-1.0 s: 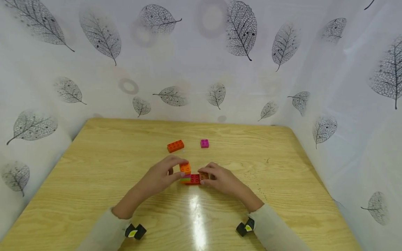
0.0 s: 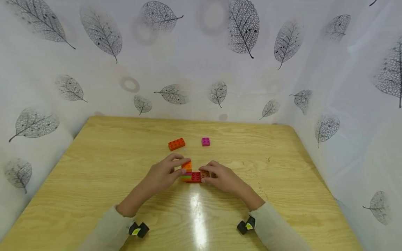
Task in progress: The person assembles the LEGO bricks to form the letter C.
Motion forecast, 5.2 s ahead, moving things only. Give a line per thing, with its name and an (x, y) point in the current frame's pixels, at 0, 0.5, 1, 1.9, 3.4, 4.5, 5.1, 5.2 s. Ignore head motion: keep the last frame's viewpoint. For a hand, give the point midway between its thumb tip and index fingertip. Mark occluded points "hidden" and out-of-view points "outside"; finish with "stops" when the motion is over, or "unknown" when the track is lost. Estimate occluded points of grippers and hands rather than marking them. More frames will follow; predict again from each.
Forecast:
right hand: (200, 175) (200, 175) (200, 175) (200, 170) (188, 167) stops

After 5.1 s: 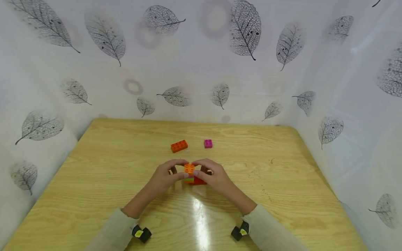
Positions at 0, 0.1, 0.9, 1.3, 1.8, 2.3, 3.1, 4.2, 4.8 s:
long orange rectangular brick: (179, 146) (179, 146) (179, 146) (179, 146) (178, 146) (179, 146) (181, 146) (199, 149) (204, 158)
right hand: (192, 169) (192, 168) (190, 143) (184, 141) (181, 144) (181, 145) (183, 145) (202, 150) (206, 159)

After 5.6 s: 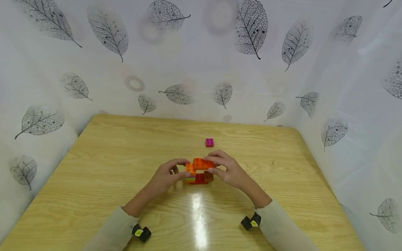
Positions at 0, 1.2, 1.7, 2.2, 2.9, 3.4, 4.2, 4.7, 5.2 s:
right hand: (205, 166) (202, 168) (202, 168) (203, 167) (207, 160) (215, 144) (209, 141) (209, 142) (213, 145)

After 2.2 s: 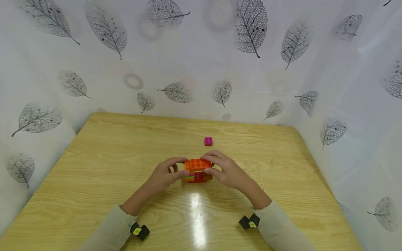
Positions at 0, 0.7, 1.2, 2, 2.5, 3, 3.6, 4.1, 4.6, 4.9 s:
small magenta square brick: (209, 141) (209, 141) (209, 141) (208, 141) (208, 142) (213, 145) (217, 154) (215, 161) (215, 167) (214, 168)
left hand: (189, 167) (190, 167) (189, 167) (189, 167) (190, 167) (192, 165) (197, 165) stops
right hand: (202, 166) (206, 159) (214, 143) (208, 140) (208, 141) (212, 144) (215, 154) (214, 160) (212, 168) (211, 169)

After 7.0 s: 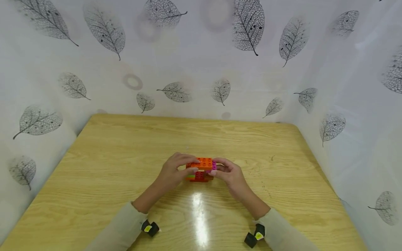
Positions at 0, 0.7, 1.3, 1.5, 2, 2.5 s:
small orange square brick: (188, 166) (188, 166) (189, 165) (189, 167) (189, 167) (194, 156)
long orange rectangular brick: (202, 163) (202, 164) (202, 164) (202, 164) (201, 162) (204, 150)
small magenta square brick: (214, 167) (214, 166) (214, 167) (214, 167) (213, 167) (213, 156)
left hand: (199, 167) (199, 168) (193, 166) (189, 169) (189, 168) (192, 154)
right hand: (211, 167) (212, 166) (214, 170) (214, 170) (214, 168) (213, 157)

